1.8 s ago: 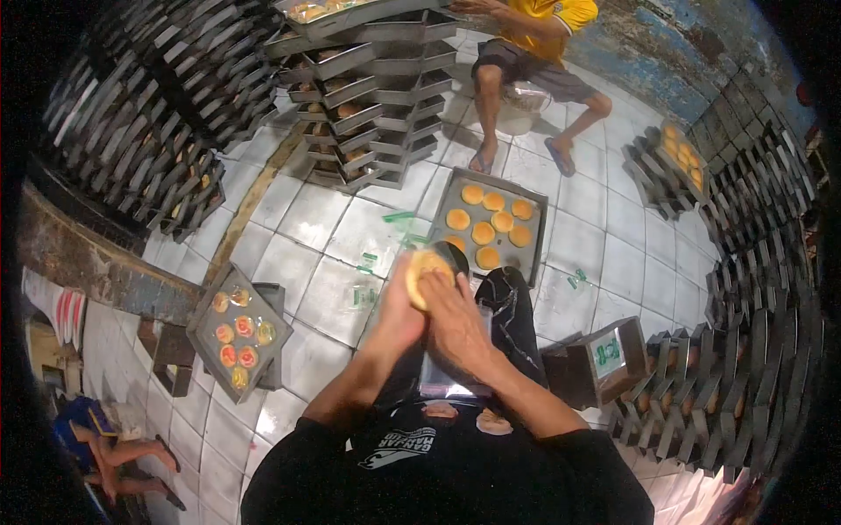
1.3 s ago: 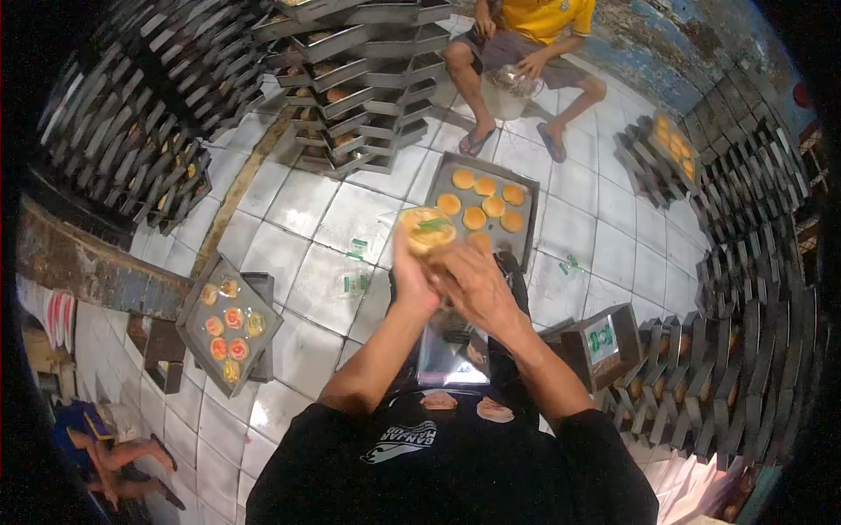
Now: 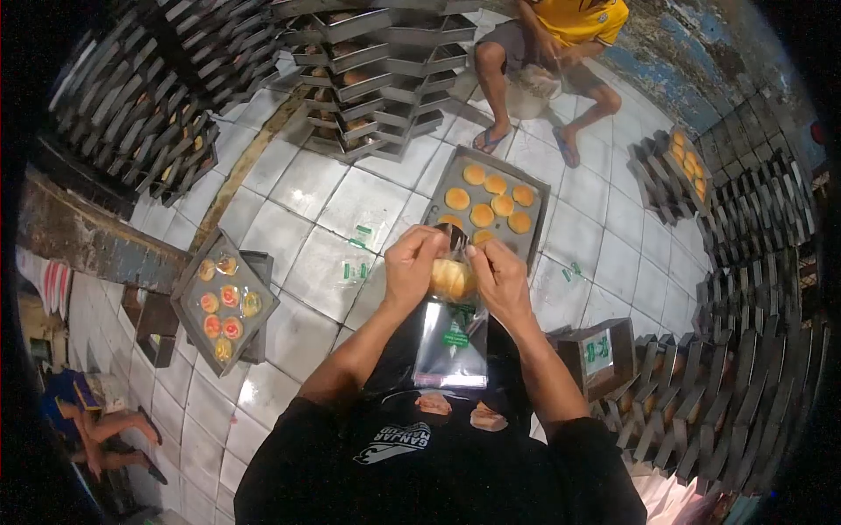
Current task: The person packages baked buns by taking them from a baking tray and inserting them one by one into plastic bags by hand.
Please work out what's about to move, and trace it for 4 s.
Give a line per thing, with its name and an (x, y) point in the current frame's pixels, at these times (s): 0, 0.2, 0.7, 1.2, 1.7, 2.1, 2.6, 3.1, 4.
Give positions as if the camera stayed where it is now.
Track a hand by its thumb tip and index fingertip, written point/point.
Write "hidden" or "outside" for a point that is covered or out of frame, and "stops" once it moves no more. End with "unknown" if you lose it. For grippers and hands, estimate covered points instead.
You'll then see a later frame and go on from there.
round golden bun: (451, 278) (451, 282) (440, 270) (461, 267) (519, 247) (526, 247) (525, 249) (519, 254) (519, 254)
clear plastic bag with green print: (451, 270) (452, 272) (440, 270) (461, 267) (518, 246) (526, 247) (525, 249) (519, 254) (519, 254)
clear plastic bag with green print: hidden hidden hidden hidden hidden hidden hidden (462, 334) (438, 239)
left hand: (435, 234)/(445, 234) (421, 226)/(431, 237) (399, 265)/(406, 271) (431, 256)/(438, 267) (434, 261)/(434, 245) (433, 282)/(432, 274) (452, 310)/(448, 298) (437, 327)/(445, 299) (433, 252)/(436, 256)
right hand: (474, 250)/(477, 256) (492, 231)/(485, 254) (480, 278)/(480, 301) (507, 283)/(487, 273) (541, 252)/(540, 245) (550, 252)/(546, 247) (539, 264)/(558, 255) (495, 325)/(503, 302) (529, 302)/(531, 304)

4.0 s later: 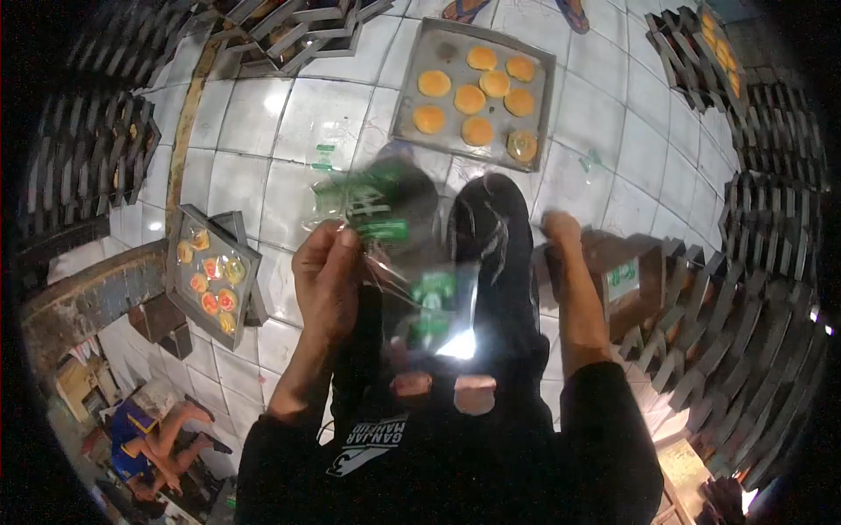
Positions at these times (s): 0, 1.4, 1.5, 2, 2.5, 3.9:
round golden bun: (477, 131) (484, 329) (421, 353) (425, 355) (397, 331) (317, 281)
clear plastic bag with green print: (372, 217) (366, 164) (383, 181) (361, 242) (376, 198) (343, 253)
left hand: (366, 245)/(375, 247) (347, 170)/(369, 174) (379, 179)/(396, 179) (351, 230)/(373, 246) (363, 234)/(414, 222) (316, 258)/(346, 205)
right hand: (540, 218)/(543, 220) (470, 332)/(495, 268) (442, 346)/(437, 342) (456, 342)/(445, 345) (433, 314)/(420, 309) (380, 304)/(336, 279)

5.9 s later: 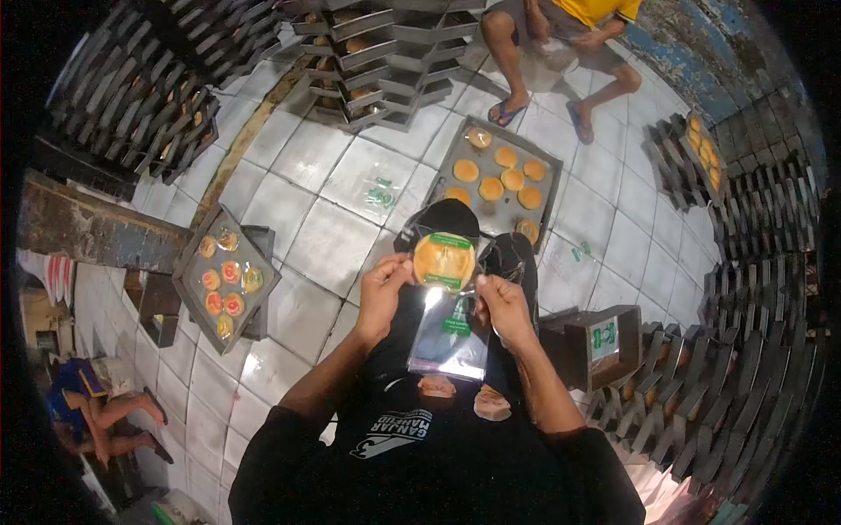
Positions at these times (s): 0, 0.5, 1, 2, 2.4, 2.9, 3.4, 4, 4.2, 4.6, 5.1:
round golden bun: (444, 260) (429, 224) (294, 286) (244, 260) stops
round golden bun: (457, 196) (457, 196) (457, 196) (457, 196) (457, 196) (457, 196) (457, 193) (511, 182) (516, 236) (480, 248) (443, 198)
clear plastic bag with green print: (444, 260) (429, 224) (294, 286) (244, 260) stops
clear plastic bag with green print: hidden hidden hidden (511, 297) (459, 313) (377, 246) (274, 294) (386, 230) (410, 203) (446, 199) (443, 193)
stack of clear plastic bags: (451, 335) (451, 335) (451, 335) (468, 337) (446, 337) (448, 330) stops
left hand: (408, 265)/(411, 277) (366, 218)/(401, 213) (267, 292)/(270, 283) (431, 316)/(431, 285) (436, 333)/(450, 320) (435, 197)/(437, 209) (399, 212)/(387, 208) (419, 187)/(427, 193) (427, 186)/(433, 190) (456, 221)/(482, 224) (443, 210)/(454, 196)
right hand: (479, 279)/(477, 302) (434, 264)/(438, 252) (404, 290)/(399, 271) (489, 295)/(490, 300) (483, 329)/(486, 296) (522, 236)/(529, 240) (456, 188)/(458, 188) (527, 177)/(519, 165) (517, 252)/(534, 220) (489, 285)/(497, 262) (461, 259)/(451, 221)

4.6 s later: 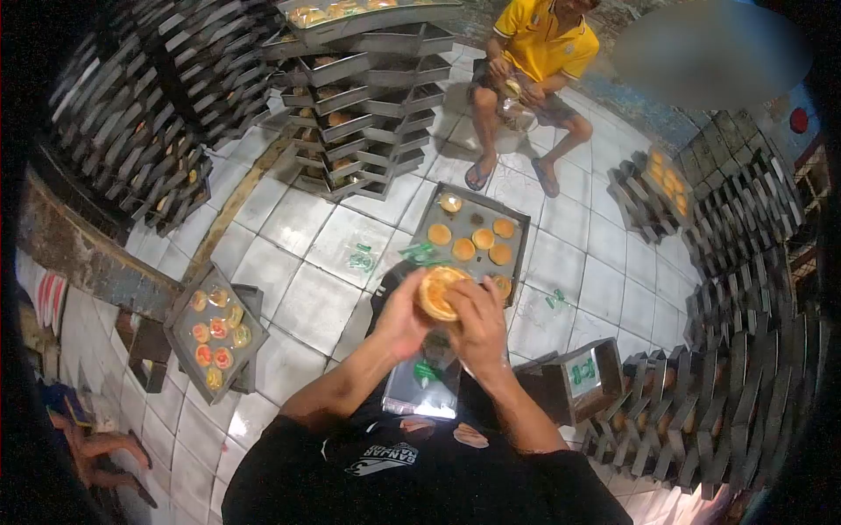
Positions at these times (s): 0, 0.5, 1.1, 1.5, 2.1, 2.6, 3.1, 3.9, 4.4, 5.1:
round golden bun: (444, 293) (413, 255) (387, 271) (424, 300) (420, 302) (440, 257) (429, 250) stops
round golden bun: (463, 248) (463, 248) (463, 248) (463, 248) (463, 248) (463, 248) (463, 248) (460, 247) (485, 232) (420, 286)
clear plastic bag with green print: (420, 260) (417, 254) (390, 271) (427, 295) (421, 303) (440, 258) (429, 250) stops
clear plastic bag with green print: hidden hidden hidden hidden hidden hidden (465, 320) (379, 259) (433, 224) (412, 249)
left hand: (418, 268)/(441, 270) (406, 258)/(417, 248) (349, 263)/(387, 258) (387, 260)/(406, 262) (378, 293)/(385, 300) (414, 307)/(409, 277) (429, 360)/(428, 360) (383, 266)/(381, 269) (404, 248)/(410, 258) (403, 261)/(430, 261)
right hand: (448, 317)/(450, 295) (426, 301)/(414, 268) (421, 341)/(430, 329) (438, 270)/(441, 270) (433, 317)/(437, 329) (459, 272)/(469, 254) (487, 327)/(492, 325) (455, 245)/(457, 242) (499, 236)/(489, 228) (422, 321)/(421, 292)

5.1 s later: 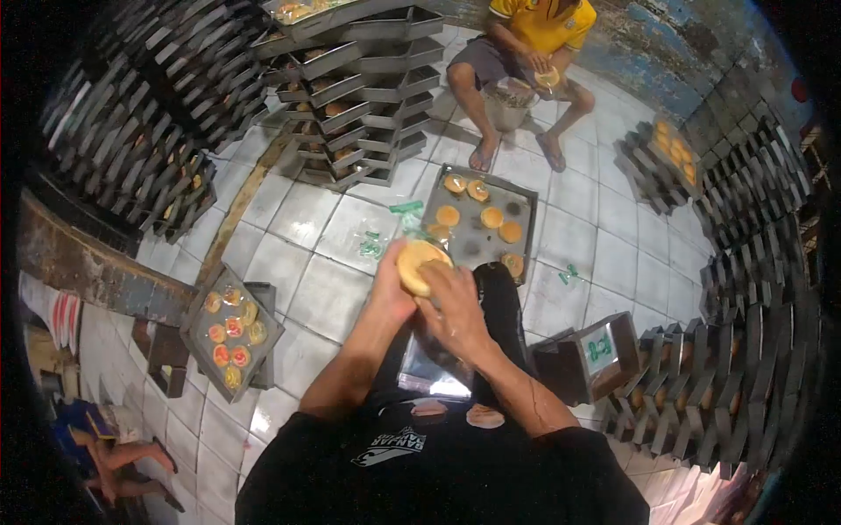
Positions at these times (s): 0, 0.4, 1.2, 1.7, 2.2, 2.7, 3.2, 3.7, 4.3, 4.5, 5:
round golden bun: (423, 266) (420, 231) (402, 243) (438, 271) (440, 284) (432, 290) (471, 246) stops
clear plastic bag with green print: (413, 230) (425, 233) (406, 247) (441, 268) (442, 277) (433, 292) (471, 248) stops
clear plastic bag with green print: hidden hidden hidden hidden hidden hidden hidden (447, 331) (408, 238) (408, 253) (365, 280)
left hand: (406, 243)/(433, 241) (416, 234)/(427, 225) (364, 234)/(394, 224) (405, 237)/(422, 239) (388, 236)/(403, 243) (388, 280)/(398, 284) (420, 274)/(420, 248) (419, 321)/(425, 306) (404, 245)/(406, 262) (404, 254)/(405, 265) (364, 275)/(367, 280)
right hand: (428, 302)/(424, 273) (428, 271)/(419, 245) (423, 341)/(439, 337) (453, 244)/(456, 249) (450, 231)/(447, 251) (451, 295)/(445, 305) (495, 272)/(504, 261) (469, 331)/(474, 295) (512, 316)/(511, 310) (490, 274)/(493, 274) (442, 208)/(446, 207)

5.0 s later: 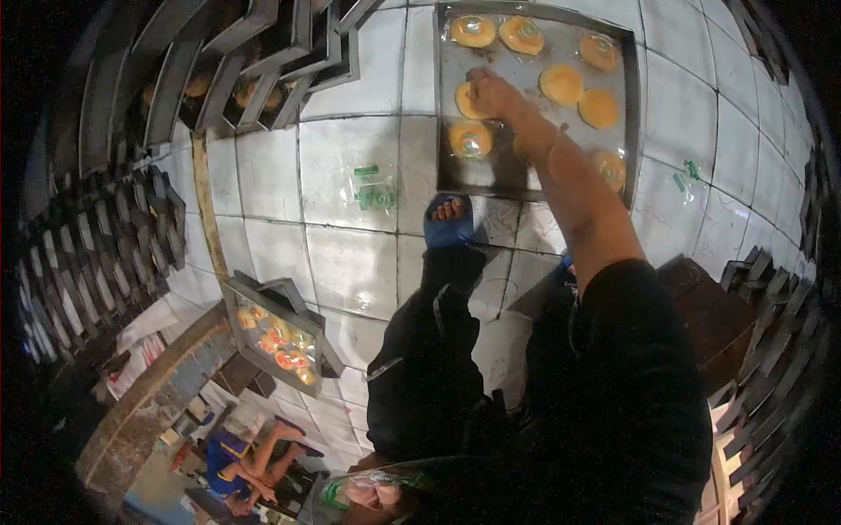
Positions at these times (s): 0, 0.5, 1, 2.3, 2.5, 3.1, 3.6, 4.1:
round golden bun: (472, 100) (509, 130) outside outside outside outside outside outside
clear plastic bag with green print: (368, 488) outside outside outside outside outside outside outside
left hand: (362, 473)/(370, 461) (372, 486)/(392, 467) (393, 512)/(419, 491) outside outside (344, 499)/(403, 502) outside outside
right hand: (464, 92)/(470, 84) (524, 136)/(517, 106) outside outside outside outside outside outside

